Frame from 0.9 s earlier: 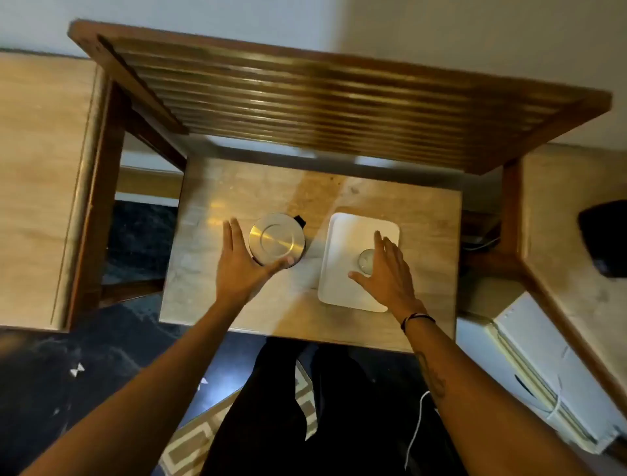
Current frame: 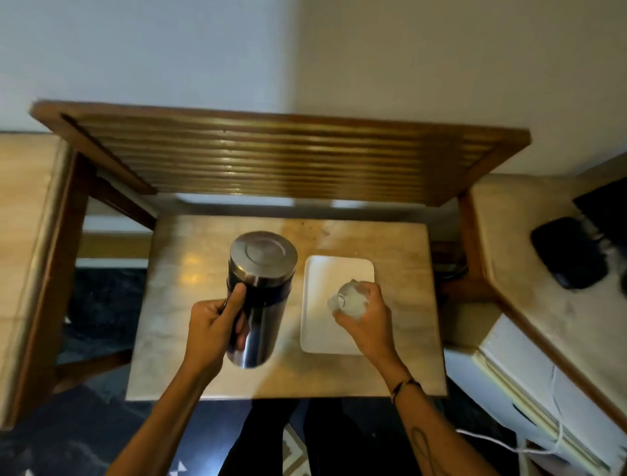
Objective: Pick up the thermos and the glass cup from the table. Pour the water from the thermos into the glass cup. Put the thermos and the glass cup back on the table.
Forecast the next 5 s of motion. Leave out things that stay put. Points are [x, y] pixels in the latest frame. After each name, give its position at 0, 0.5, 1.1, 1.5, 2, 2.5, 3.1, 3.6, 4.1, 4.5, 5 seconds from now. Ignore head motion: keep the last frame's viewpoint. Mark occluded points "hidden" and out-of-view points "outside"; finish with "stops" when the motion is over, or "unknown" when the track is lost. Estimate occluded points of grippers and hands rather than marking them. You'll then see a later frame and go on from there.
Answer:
steel thermos with blue handle: [259, 302] hidden hidden hidden hidden hidden hidden hidden hidden hidden [271, 247]
clear glass cup: [349, 300] hidden hidden hidden hidden hidden hidden hidden hidden hidden [353, 261]

